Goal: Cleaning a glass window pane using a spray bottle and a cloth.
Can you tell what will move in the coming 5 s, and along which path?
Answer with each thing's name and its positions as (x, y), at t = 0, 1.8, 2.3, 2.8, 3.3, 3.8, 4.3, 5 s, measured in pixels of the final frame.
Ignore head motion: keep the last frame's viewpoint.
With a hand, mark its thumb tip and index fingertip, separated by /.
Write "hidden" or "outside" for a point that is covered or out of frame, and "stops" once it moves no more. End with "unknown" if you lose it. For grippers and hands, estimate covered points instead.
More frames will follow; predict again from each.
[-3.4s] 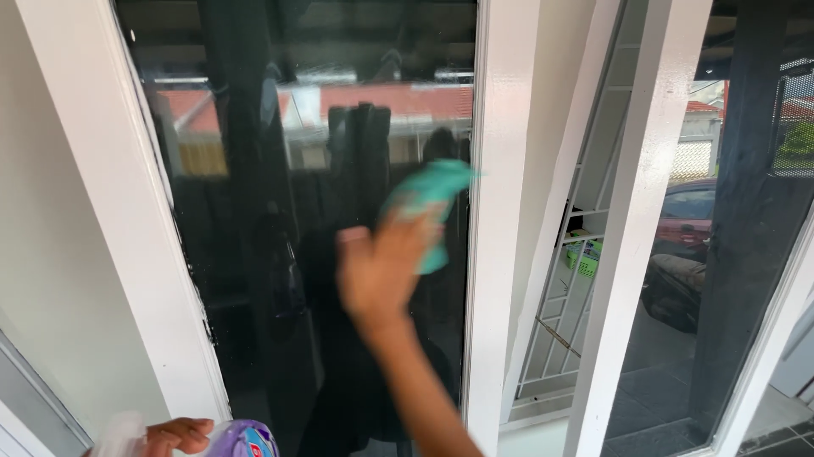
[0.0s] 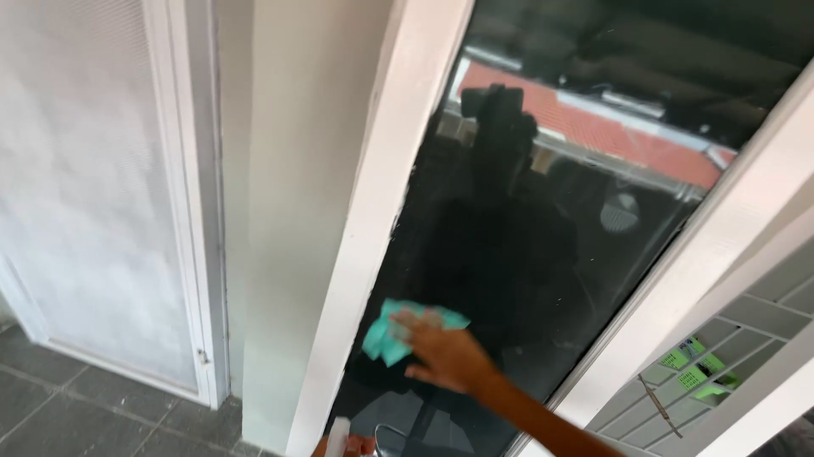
teal cleaning cloth: (404, 330) (484, 213) (722, 61) (587, 222) (576, 267) outside (680, 86) (665, 171)
purple spray bottle: hidden hidden hidden (430, 431) (436, 427) (451, 424) (439, 429) (465, 431)
right hand: (409, 364)/(398, 314) (476, 278)/(471, 240) (631, 153)/(657, 113) (572, 282)/(576, 220) (562, 331)/(578, 261) outside (613, 184)/(658, 96) (598, 266)/(622, 224)

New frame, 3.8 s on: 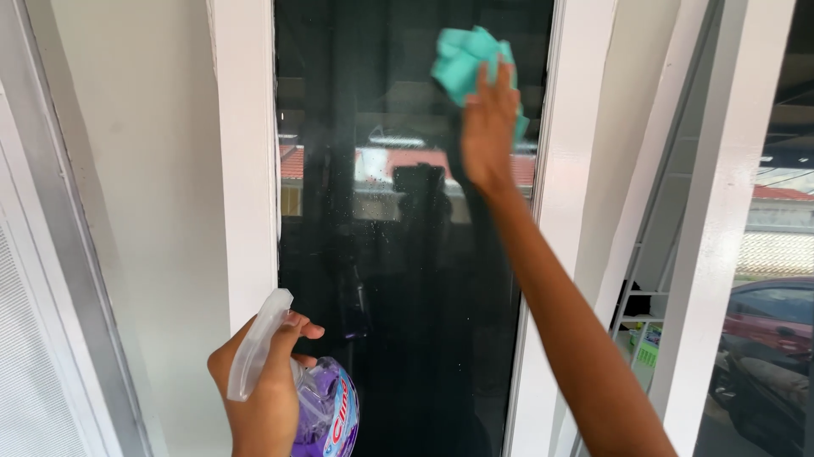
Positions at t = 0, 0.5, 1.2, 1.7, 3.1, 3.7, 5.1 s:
teal cleaning cloth: (474, 74) (390, 146) (427, 192) (416, 200) (426, 222) (412, 252) (471, 287)
purple spray bottle: (312, 396) (306, 405) (322, 397) (337, 385) (368, 373) (424, 382) (508, 382)
left hand: (292, 315)/(304, 310) (279, 324)/(292, 323) (301, 320)/(311, 318) (301, 322)/(315, 331) (343, 307)/(345, 314) (415, 304)/(406, 291) (461, 256)/(455, 240)
right hand: (464, 103)/(478, 65) (387, 208)/(383, 154) (418, 265)/(422, 233) (410, 263)/(408, 211) (418, 283)/(418, 232) (433, 266)/(435, 249) (493, 392)/(492, 339)

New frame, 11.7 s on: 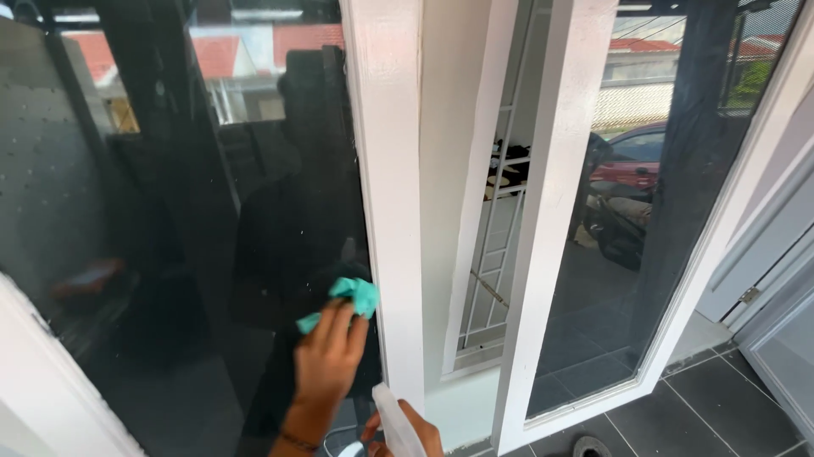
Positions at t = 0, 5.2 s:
teal cleaning cloth: (346, 301) (80, 348)
purple spray bottle: (398, 429) outside
left hand: (350, 322)/(348, 309) (132, 348)/(106, 333)
right hand: (373, 427)/(376, 412) (417, 434)/outside

